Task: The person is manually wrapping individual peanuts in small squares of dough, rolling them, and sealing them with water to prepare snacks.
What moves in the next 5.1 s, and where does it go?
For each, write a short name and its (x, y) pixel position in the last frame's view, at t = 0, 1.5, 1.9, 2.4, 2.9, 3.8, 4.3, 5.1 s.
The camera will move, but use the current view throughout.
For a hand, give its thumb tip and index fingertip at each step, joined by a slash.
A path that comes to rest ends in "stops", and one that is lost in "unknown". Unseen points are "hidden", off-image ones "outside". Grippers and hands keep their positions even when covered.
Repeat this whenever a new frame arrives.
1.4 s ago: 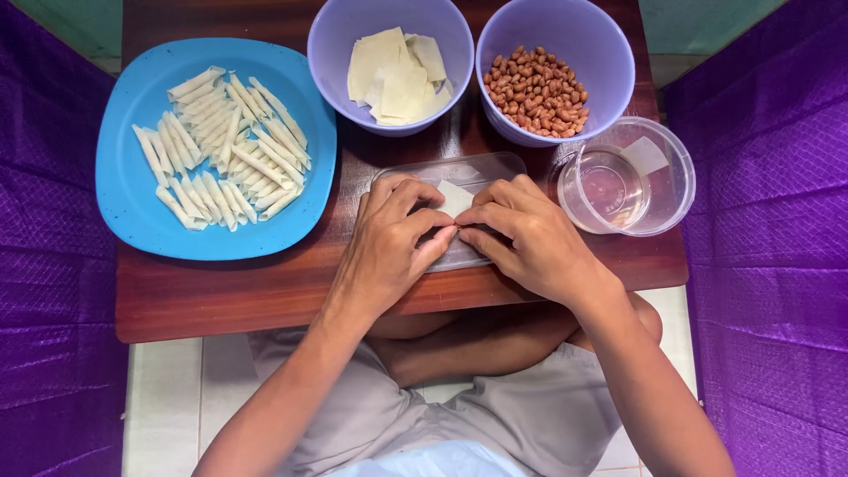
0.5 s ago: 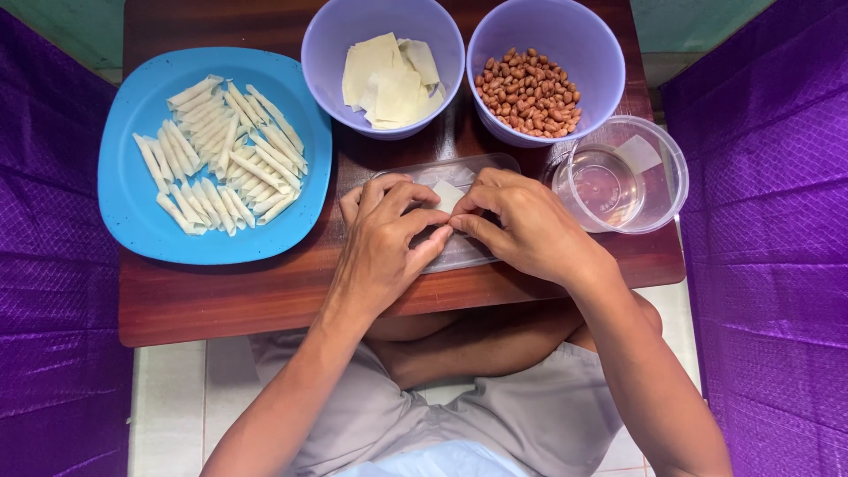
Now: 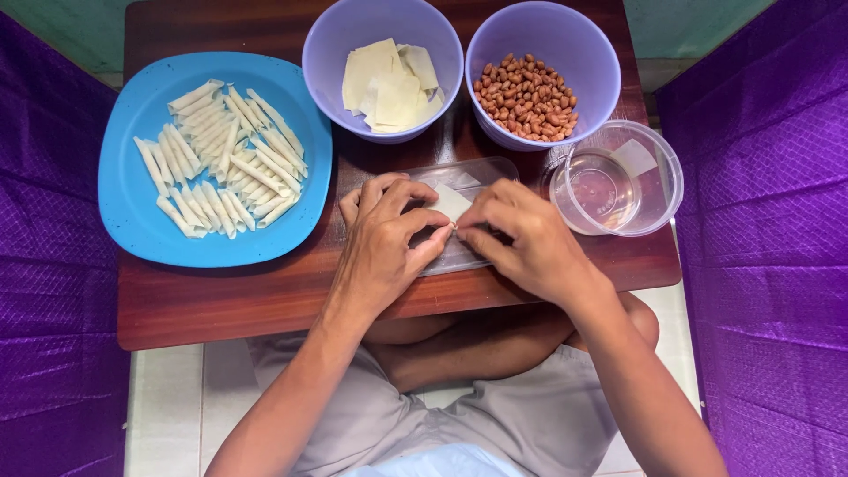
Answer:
right hand: (466, 234)/(464, 227) (459, 227)/(461, 223) (458, 219)/(461, 216) (458, 219)/(471, 221) (460, 221)/(470, 213) (458, 219)/(466, 216) (453, 217)/(459, 214) (451, 212)/(454, 208)

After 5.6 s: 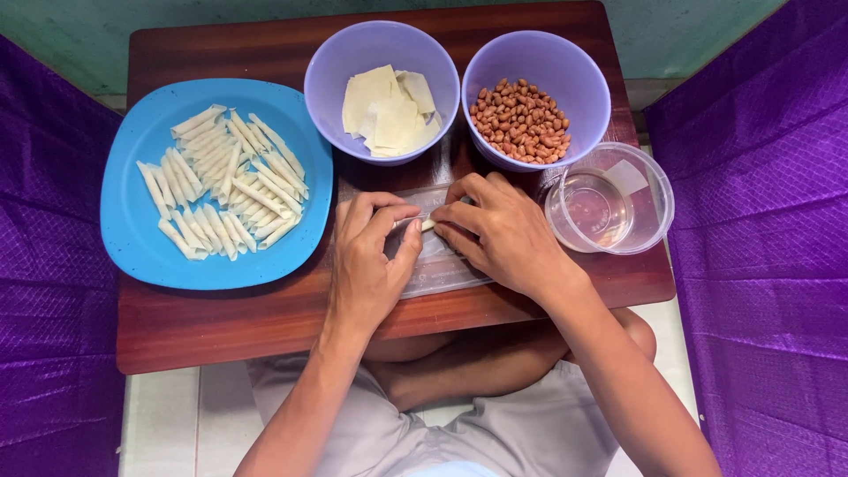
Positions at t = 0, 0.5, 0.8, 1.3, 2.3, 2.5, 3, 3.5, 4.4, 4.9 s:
small dough wrapper roll: (427, 225) (458, 238) (502, 260) (571, 232) (586, 227) (585, 227) (587, 228) (587, 230) (598, 239) (602, 245)
left hand: (417, 223)/(419, 216) (468, 264)/(475, 248) (512, 272)/(526, 271) (591, 237)/(583, 244) (600, 235)/(595, 233) (601, 236)/(595, 234) (601, 236)/(596, 236) (602, 238)/(596, 241) (612, 248)/(603, 251) (612, 255)/(607, 256)
right hand: (442, 225)/(443, 221) (472, 245)/(471, 239) (524, 266)/(522, 263) (684, 206)/(657, 198) (665, 204)/(619, 215) (662, 203)/(621, 215) (660, 204)/(624, 219) (681, 206)/(629, 214) (675, 269)/(644, 249) (673, 268)/(635, 254)

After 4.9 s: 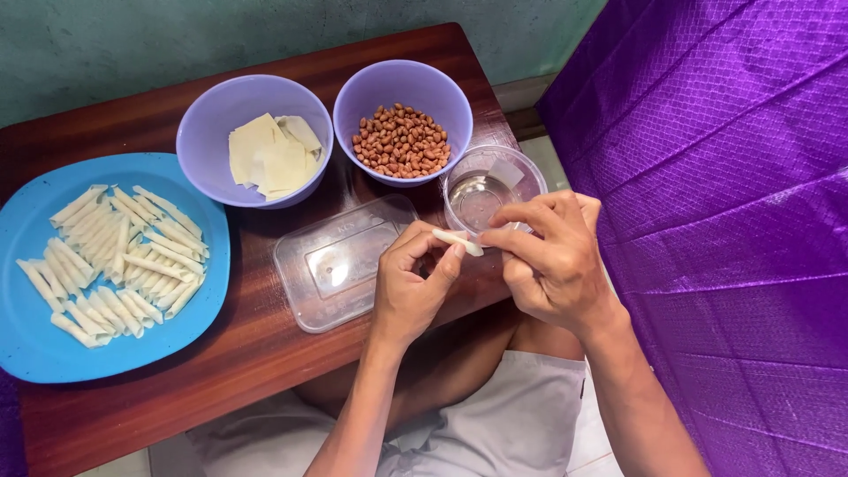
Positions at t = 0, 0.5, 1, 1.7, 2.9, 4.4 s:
small dough wrapper roll: (457, 241) (441, 247) (295, 333) (6, 324) hidden hidden
left hand: (465, 248)/(467, 250) (461, 253)/(457, 258) (310, 352)/(298, 340) outside/(12, 392) (244, 197)/(234, 186) (180, 151)/(164, 120)
right hand: (506, 248)/(477, 243) (476, 258)/(458, 225) (326, 341)/(307, 262) (38, 329)/outside (263, 137)/(221, 120) (238, 132)/(214, 96)

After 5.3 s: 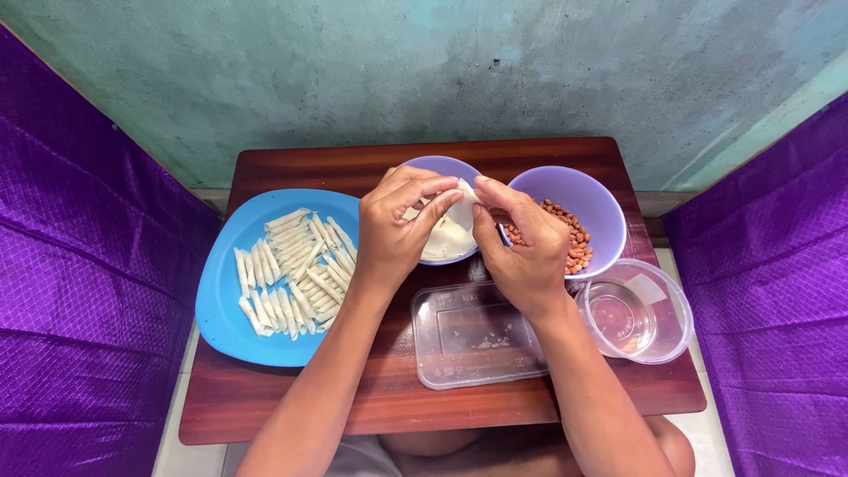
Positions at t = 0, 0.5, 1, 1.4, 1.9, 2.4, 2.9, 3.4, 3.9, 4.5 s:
square dough wrapper: (464, 200) (467, 201) (457, 204) (466, 218) (475, 213) (461, 205) (476, 199) (496, 180) (485, 223) (469, 279)
square dough wrapper: hidden hidden hidden hidden hidden hidden (462, 197) (445, 175) (423, 184) (427, 213)
left hand: (461, 193)/(459, 181) (459, 194)/(455, 190) (452, 192)/(454, 188) (459, 204)/(464, 204) (462, 207)/(466, 203) (477, 224)/(464, 184) (451, 204)/(446, 172) (420, 177)/(412, 149) (411, 169)/(406, 146) (428, 257)/(433, 244)
right hand: (478, 203)/(479, 175) (478, 205)/(477, 175) (499, 196)/(487, 167) (489, 202)/(503, 162) (492, 201)/(512, 159) (467, 212)/(487, 172) (491, 197)/(516, 164) (523, 182)/(551, 153) (479, 203)/(487, 154) (481, 285)/(495, 241)

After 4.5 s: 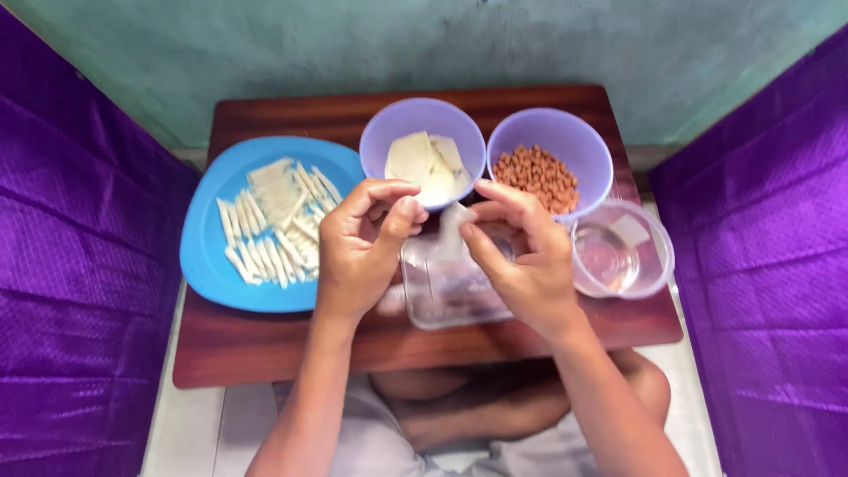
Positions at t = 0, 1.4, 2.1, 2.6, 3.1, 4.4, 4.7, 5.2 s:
square dough wrapper: (454, 225) (471, 287) (473, 275) (476, 285) (476, 292) (479, 294) (479, 292) (486, 292)
left hand: (413, 203)/(418, 191) (454, 282)/(466, 271) (462, 291)/(469, 263) (464, 302)/(470, 270) (468, 310)/(468, 283) (471, 292)/(472, 285) (501, 279)/(499, 276) (526, 178)/(546, 164)
right hand: (466, 232)/(479, 185) (488, 277)/(481, 258) (496, 273)/(483, 254) (497, 289)/(491, 270) (495, 294)/(489, 276) (500, 283)/(498, 265) (506, 283)/(504, 285) (568, 190)/(554, 181)

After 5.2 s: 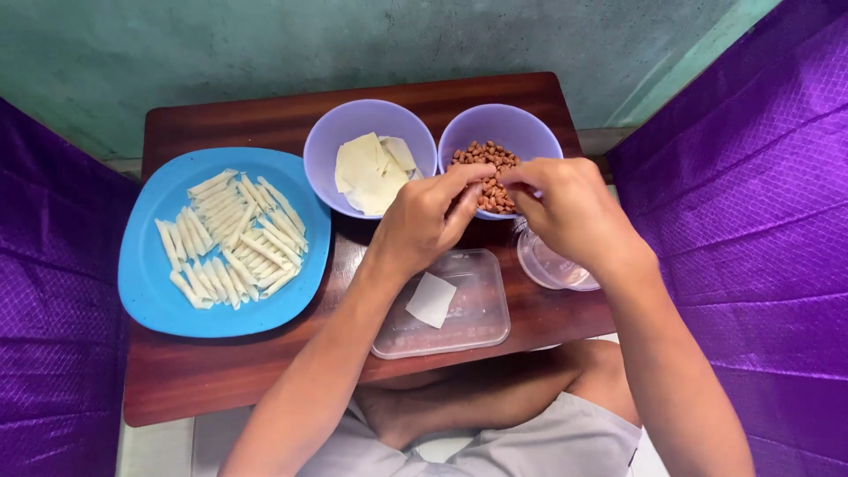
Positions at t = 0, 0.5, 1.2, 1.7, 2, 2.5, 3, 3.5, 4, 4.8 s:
left hand: (475, 187)/(494, 172) (475, 192)/(494, 179) (473, 202)/(494, 191) (472, 202)/(490, 191) (472, 202)/(490, 193) (466, 217)/(482, 206) (435, 332)/(441, 325) (436, 332)/(438, 312) (436, 332)/(437, 322) (436, 332)/(438, 323)
right hand: (521, 194)/(507, 185) (522, 188)/(515, 185) (521, 188)/(517, 183) (521, 181)/(517, 185) (492, 194)/(492, 191) (509, 202)/(512, 212) (457, 324)/(450, 322) (452, 320)/(443, 318) (452, 326)/(446, 322) (453, 321)/(459, 324)

